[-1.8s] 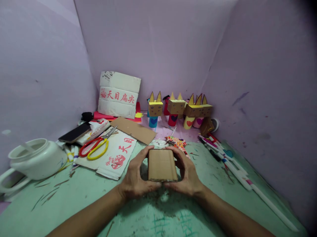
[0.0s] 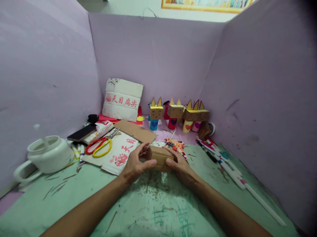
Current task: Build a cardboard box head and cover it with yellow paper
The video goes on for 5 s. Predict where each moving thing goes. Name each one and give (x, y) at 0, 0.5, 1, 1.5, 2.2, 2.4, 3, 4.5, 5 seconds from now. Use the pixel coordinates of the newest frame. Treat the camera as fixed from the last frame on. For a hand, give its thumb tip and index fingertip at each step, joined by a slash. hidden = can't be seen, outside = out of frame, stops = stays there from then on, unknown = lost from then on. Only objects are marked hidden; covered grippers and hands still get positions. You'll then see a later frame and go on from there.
small brown cardboard box: (161, 159) (164, 164) (162, 166) (157, 152) (153, 164) (153, 165) (155, 161) (149, 157) (149, 157)
colorful patterned hot glue gun: (177, 145) (177, 145) (177, 145) (177, 145) (177, 145) (177, 145) (177, 145) (173, 151) (173, 155)
left hand: (157, 160)/(149, 143) (161, 180)/(157, 144) (162, 182)/(157, 144) (157, 163)/(147, 147) (155, 156)/(151, 149) (156, 157)/(152, 151) (154, 152)/(151, 148) (151, 150)/(138, 139) unknown
right hand: (165, 160)/(161, 148) (181, 168)/(160, 150) (180, 174)/(159, 149) (163, 158)/(163, 145) (158, 158)/(156, 149) (158, 159)/(156, 151) (160, 158)/(160, 149) (172, 162)/(170, 158) (173, 163)/(167, 151)

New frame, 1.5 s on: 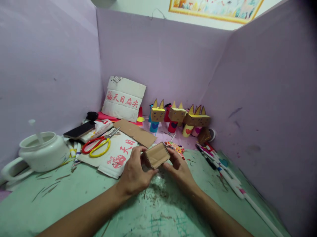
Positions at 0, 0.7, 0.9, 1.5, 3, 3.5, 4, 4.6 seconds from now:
small brown cardboard box: (157, 157) (153, 169) (153, 170) (155, 166) (149, 161) stops
colorful patterned hot glue gun: (176, 149) (176, 149) (176, 149) (176, 149) (175, 156) (174, 161) (174, 159) (171, 161)
left hand: (157, 168)/(148, 150) (156, 161)/(151, 152) (156, 162)/(152, 155) (155, 157)/(151, 151) (151, 154)/(138, 141) unknown
right hand: (164, 163)/(164, 149) (159, 163)/(157, 154) (158, 164)/(156, 155) (160, 163)/(160, 154) (173, 168)/(170, 163) (173, 169)/(167, 155) (174, 168)/(169, 156) (172, 170)/(165, 158)

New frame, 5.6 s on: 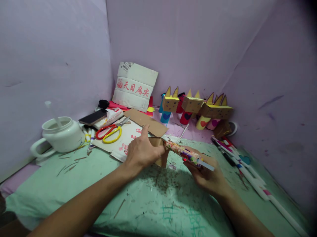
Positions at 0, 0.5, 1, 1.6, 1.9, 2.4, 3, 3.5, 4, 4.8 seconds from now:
small brown cardboard box: (159, 151) (159, 151) (159, 151) (160, 152) (160, 152) (159, 149) (161, 148) (173, 173) (178, 163) (176, 157)
colorful patterned hot glue gun: (184, 153) (186, 153) (187, 153) (184, 153) (184, 153) (203, 138) (194, 144) stops
left hand: (161, 146)/(147, 125) (160, 144)/(145, 124) (159, 144)/(144, 124) (163, 146)/(147, 124) (163, 146)/(147, 124) (162, 144)/(149, 124) (166, 138)/(151, 127) (182, 166)/(171, 139) (178, 179)/(181, 149) (162, 166)/(175, 150)
right hand: (186, 161)/(179, 150) (187, 162)/(181, 150) (186, 162)/(180, 150) (185, 162)/(179, 150) (185, 162)/(179, 149) (199, 149)/(192, 148) (195, 147)/(200, 155) (180, 193)/(178, 145) (179, 170)/(178, 153) (204, 174)/(202, 134)

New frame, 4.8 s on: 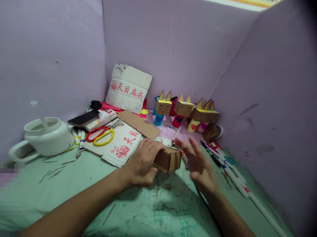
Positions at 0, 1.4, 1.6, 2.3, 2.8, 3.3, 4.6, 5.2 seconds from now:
small brown cardboard box: (167, 159) (165, 162) (165, 162) (171, 162) (170, 158) (167, 162) (165, 169) (162, 169)
left hand: (153, 168)/(167, 152) (161, 167)/(160, 141) (160, 163)/(167, 146) (165, 158)/(169, 150) (169, 168)/(163, 145) (161, 173)/(167, 152) (165, 159)/(163, 155) (168, 159)/(168, 156)
right hand: (192, 175)/(191, 137) (184, 155)/(174, 144) (185, 163)/(169, 147) (180, 167)/(166, 151) (173, 168)/(169, 149) (169, 178)/(171, 147) (175, 180)/(170, 152) (172, 180)/(166, 151)

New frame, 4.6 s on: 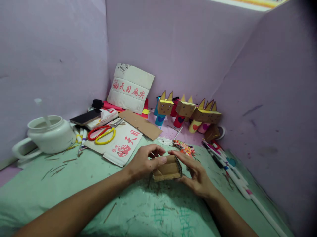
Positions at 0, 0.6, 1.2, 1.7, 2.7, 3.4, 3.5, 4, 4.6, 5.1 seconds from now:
small brown cardboard box: (167, 169) (164, 168) (166, 170) (169, 167) (169, 164) (165, 163) (164, 163) (163, 161) (162, 161) (164, 154)
left hand: (167, 159)/(165, 155) (170, 158)/(169, 155) (161, 165)/(166, 154) (153, 173)/(162, 169) (168, 182)/(171, 151) (163, 176)/(167, 158) (163, 176)/(166, 158) (165, 173)/(165, 154) (164, 174)/(165, 148) (173, 167)/(158, 143)
right hand: (177, 180)/(172, 152) (173, 180)/(168, 151) (176, 181)/(168, 154) (176, 179)/(169, 152) (175, 176)/(170, 149) (172, 172)/(169, 151) (172, 170)/(169, 154) (173, 167)/(166, 156) (180, 169)/(168, 159) (157, 183)/(170, 146)

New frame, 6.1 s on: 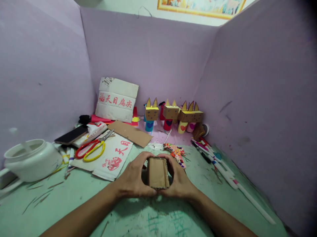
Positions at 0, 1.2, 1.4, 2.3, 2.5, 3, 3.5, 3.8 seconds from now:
small brown cardboard box: (158, 173) (158, 167) (157, 167) (157, 166) (157, 166) (157, 167) (158, 170) (143, 151)
left hand: (155, 191)/(156, 159) (157, 184)/(154, 157) (159, 183)/(155, 155) (159, 185)/(155, 159) (160, 185)/(156, 159) (158, 186)/(155, 158) (158, 191)/(156, 156) (144, 164)/(136, 139)
right hand: (157, 190)/(157, 158) (155, 185)/(156, 156) (154, 185)/(156, 156) (154, 185)/(156, 156) (154, 185)/(156, 155) (153, 186)/(156, 156) (158, 196)/(156, 154) (179, 147)/(184, 153)

